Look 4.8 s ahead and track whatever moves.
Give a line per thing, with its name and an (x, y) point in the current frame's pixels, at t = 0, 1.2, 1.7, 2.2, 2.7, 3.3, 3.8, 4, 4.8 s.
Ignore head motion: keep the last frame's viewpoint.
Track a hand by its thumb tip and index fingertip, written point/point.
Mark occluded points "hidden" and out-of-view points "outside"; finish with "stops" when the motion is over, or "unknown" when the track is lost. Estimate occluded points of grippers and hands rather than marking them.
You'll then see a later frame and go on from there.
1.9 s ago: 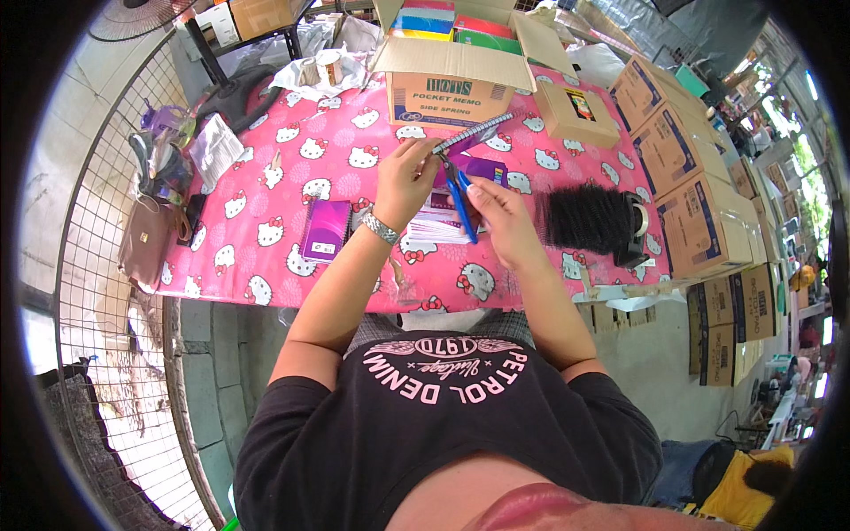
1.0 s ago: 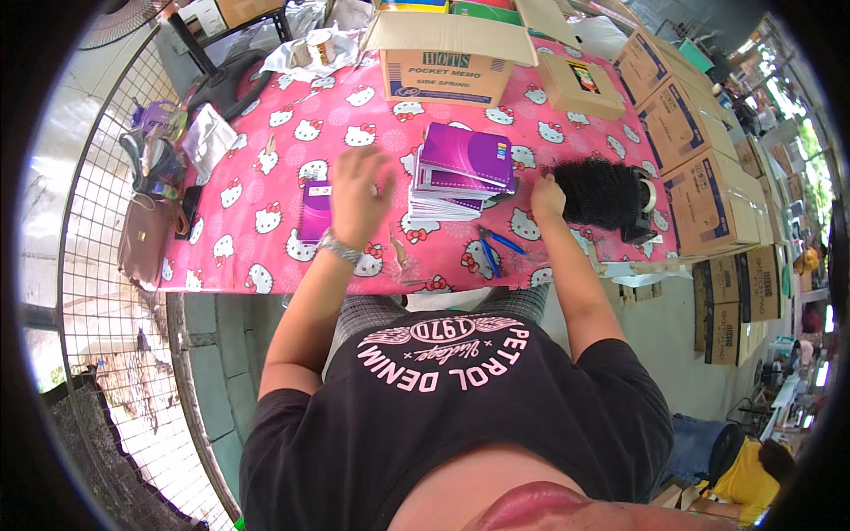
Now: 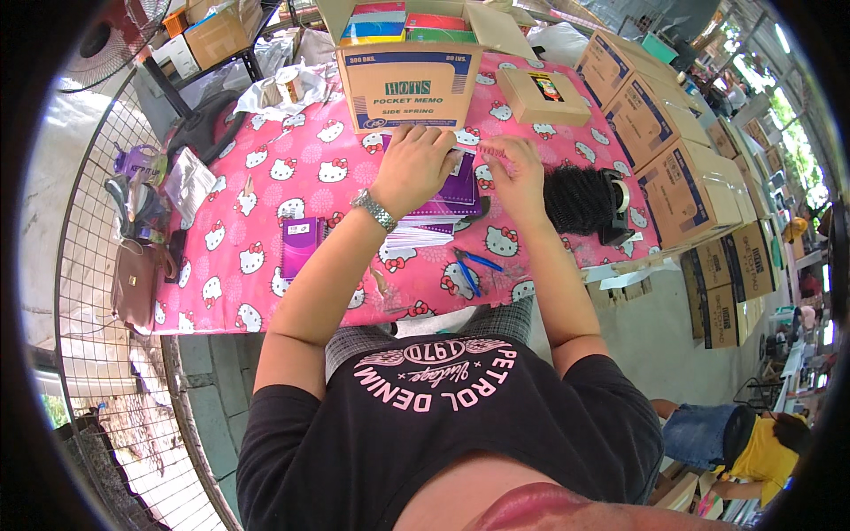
blue-handled pliers: (470, 267) (470, 267) (470, 267) (470, 267) (470, 267) (470, 267) (470, 267) (466, 273) (422, 173)
dark green pad: (481, 208) (481, 205) (492, 157) (489, 153) (499, 141) (471, 123) (482, 188) (485, 205) (485, 205)
purple notebook: (449, 175) (493, 174) (473, 175) (474, 178) (456, 176) (439, 173) (442, 149) (428, 156) (435, 144)
black spiral coil: (481, 151) hidden hidden (473, 161) (464, 163) (449, 153) (444, 129) (435, 133) (434, 131)
left hand: (457, 154)/(448, 146) (474, 166)/(469, 155) (455, 181)/(442, 158) (455, 177)/(438, 155) (464, 180)/(446, 151) (439, 160)/(424, 143) (426, 138)/(415, 133) (415, 142)/(406, 134) (411, 146)/(407, 136)
right hand: (487, 158)/(484, 146) (480, 175)/(485, 166) (509, 140)/(470, 125) (491, 162)/(491, 155) (505, 150)/(495, 140) (475, 129)/(466, 124) (479, 194)/(477, 181) (465, 253)/(474, 230) (426, 189)/(441, 151)

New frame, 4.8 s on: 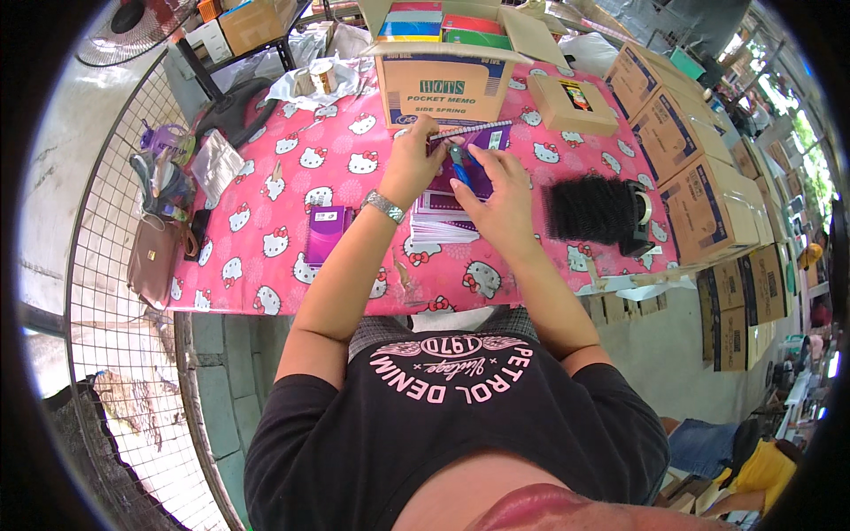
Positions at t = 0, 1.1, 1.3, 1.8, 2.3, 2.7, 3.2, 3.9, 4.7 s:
blue-handled pliers: (460, 166) (501, 279) (506, 272) stops
purple notebook: (471, 141) (331, 242) (330, 231) stops
purple notebook: (445, 186) (445, 186) (445, 186) (481, 164) (497, 173) (502, 181) (514, 182) (485, 224) (484, 212)
black spiral coil: (470, 129) (350, 241) (351, 231) stops
left hand: (444, 143)/(441, 133) (335, 204)/(332, 194) (342, 211)/(342, 189) (463, 200)/(474, 187) (467, 165)/(474, 150) (464, 162)/(472, 147) (489, 172)/(479, 143) (501, 161)/(490, 141) (507, 166)/(491, 145)
right hand: (457, 185)/(474, 149) (500, 256)/(511, 241) (538, 205)/(547, 202) (549, 189)/(553, 179) (490, 264)/(492, 246) (465, 300)/(459, 272) (538, 207)/(546, 210) (512, 149)/(501, 134) (519, 159)/(509, 146)

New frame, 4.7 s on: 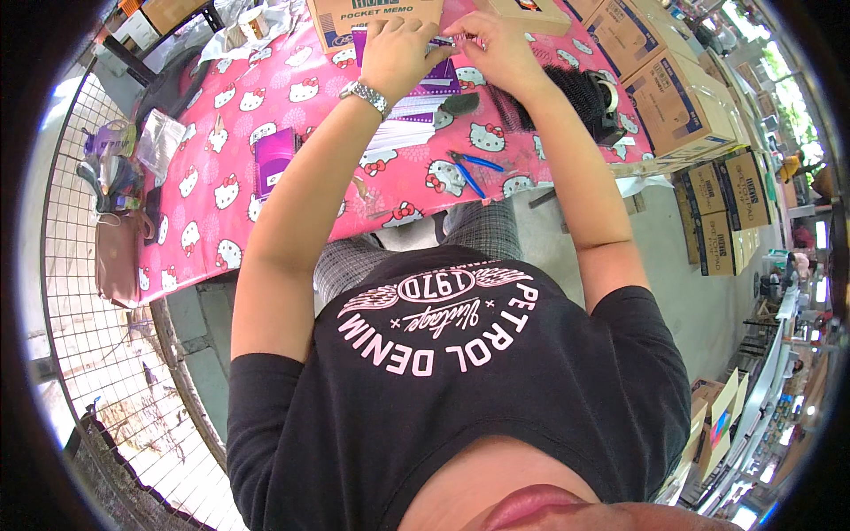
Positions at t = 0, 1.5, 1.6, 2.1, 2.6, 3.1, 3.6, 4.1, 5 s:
dark green pad: (460, 104) (460, 104) (460, 104) (460, 104) (460, 104) (451, 76) (436, 34) (469, 21) (460, 77)
purple notebook: (422, 58) (418, 63) (418, 64) (415, 60) (409, 69) (419, 66) (417, 63) (419, 65) (412, 49)
black spiral coil: (452, 42) (454, 46) (452, 48) (454, 46) (453, 42) (427, 39) (424, 35) (424, 42) (406, 18)
left hand: (451, 50)/(430, 33) (453, 57)/(432, 44) (452, 59)/(432, 45) (449, 57)/(430, 41) (438, 58)/(433, 42) (435, 62)/(414, 49) (435, 65)/(413, 46) (439, 67)/(415, 44) (384, 42)/(373, 40)
right hand: (462, 39)/(450, 28) (470, 53)/(459, 39) (470, 56)/(459, 41) (464, 55)/(451, 34) (465, 53)/(461, 34) (444, 102)/(459, 91) (470, 29)/(433, 26) (471, 29)/(436, 25) (453, 133)/(461, 117)

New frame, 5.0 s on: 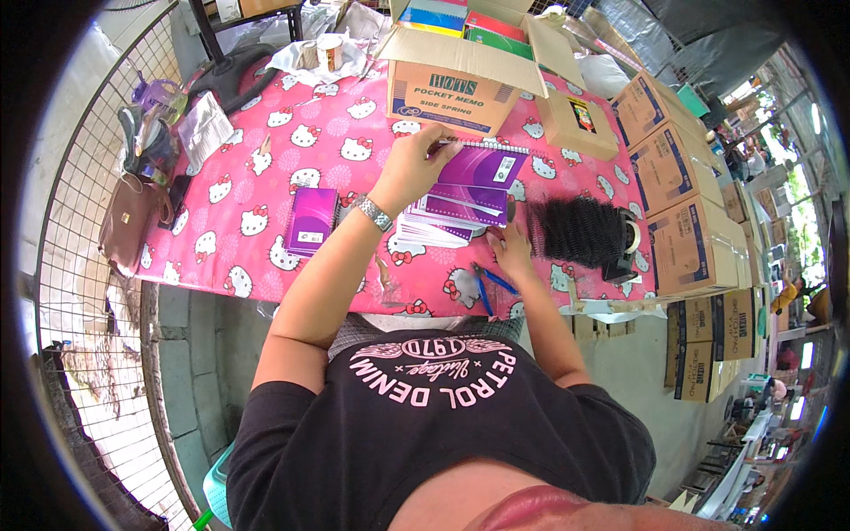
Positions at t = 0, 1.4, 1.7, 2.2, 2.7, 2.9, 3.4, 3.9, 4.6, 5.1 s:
blue-handled pliers: (487, 283) (520, 248) (492, 276) stops
purple notebook: (479, 167) (322, 187) (309, 219) stops
purple notebook: (469, 203) (469, 203) (469, 203) (483, 185) (485, 191) (479, 185) (485, 194) (488, 188) (481, 185) (471, 189)
black spiral coil: (489, 146) (301, 180) (287, 217) (292, 212) stops
black spiral coil: hidden hidden hidden hidden (522, 189) (517, 184) (501, 170) (523, 168) (514, 184) (512, 186)
left hand: (456, 149)/(447, 140) (303, 195)/(296, 185) (290, 224)/(282, 215) (466, 208)/(472, 195) (464, 168)/(476, 157) (459, 160)/(470, 149) (481, 165)/(482, 154) (468, 169)/(482, 161) (495, 181)/(497, 164) (499, 192)/(497, 179)
right hand: (483, 240)/(495, 225) (505, 250)/(515, 234) (512, 232)/(522, 227) (563, 204)/(563, 198) (511, 199)/(517, 181) (486, 219)/(490, 201) (507, 178)/(512, 166) (524, 185)/(530, 160) (514, 189)/(510, 173) (523, 171)/(517, 167)

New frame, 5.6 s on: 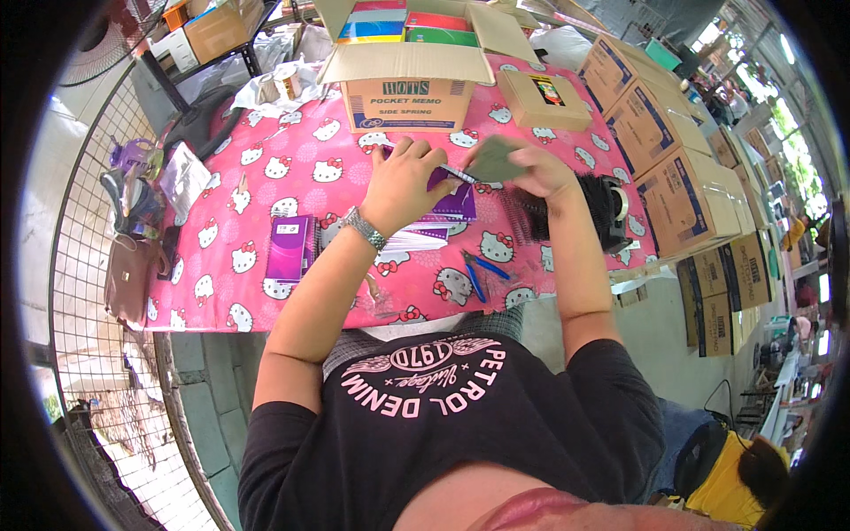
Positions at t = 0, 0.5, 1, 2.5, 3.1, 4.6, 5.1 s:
blue-handled pliers: (477, 269) (477, 269) (477, 269) (462, 197) (449, 178) (468, 275) (468, 275)
dark green pad: (494, 161) (465, 159) (471, 153) hidden hidden (478, 207) (478, 207)
purple notebook: (441, 183) (435, 189) (426, 187) (436, 173) (434, 160) (291, 249) (291, 249)
black spiral coil: (456, 173) (451, 174) (441, 172) (442, 150) (440, 140) hidden (315, 243)
left hand: (452, 187)/(439, 165) (453, 191)/(439, 163) (434, 180)/(417, 156) (415, 158)/(398, 154) (415, 159)/(406, 146) (330, 202)/(329, 176) (421, 224)/(428, 212)
right hand: (511, 151)/(473, 144) (477, 174)/(459, 162) (467, 155)/(442, 142) (460, 209)/(470, 176) (437, 190)/(449, 152) (516, 213)/(524, 210) (531, 186)/(529, 168)

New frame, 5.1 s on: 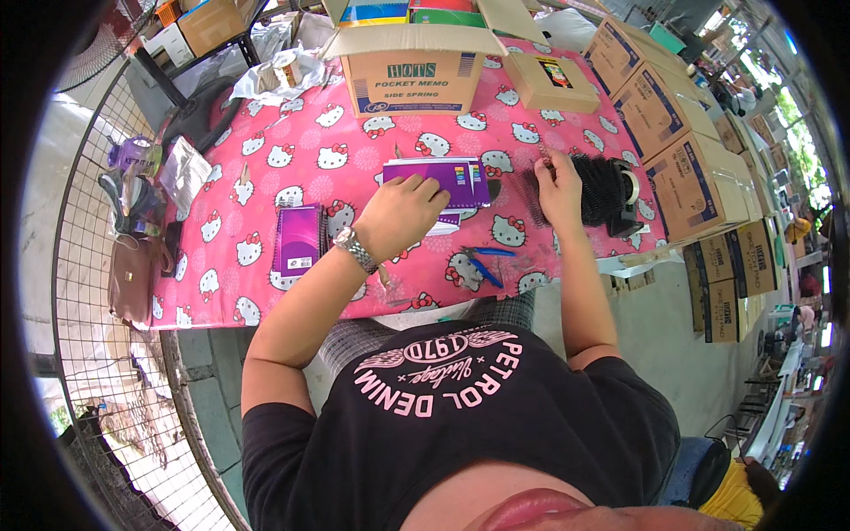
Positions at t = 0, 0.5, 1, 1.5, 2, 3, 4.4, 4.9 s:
dark green pad: (494, 189) (494, 189) (494, 189) (494, 189) (494, 189) (515, 140) (457, 128) (495, 195)
purple notebook: (434, 182) (454, 172) (454, 175) (455, 178) (458, 178) (461, 175) (437, 177) (438, 165)
black spiral coil: (545, 166) (474, 155) (474, 158) (477, 158) (484, 154) (468, 161) (446, 149) (447, 129)
left hand: (433, 209)/(439, 196) (434, 159)/(445, 145) (455, 161)/(451, 151) (457, 164)/(452, 153) (468, 170)/(466, 152) (467, 179)/(448, 151) (424, 152)/(410, 138) (419, 144)/(411, 131)
right hand: (543, 168)/(541, 150) (481, 172)/(474, 153) (481, 169)/(471, 144) (482, 167)/(473, 146) (484, 170)/(481, 140) (528, 151)/(488, 132) (471, 146)/(466, 138) (483, 272)/(493, 245)

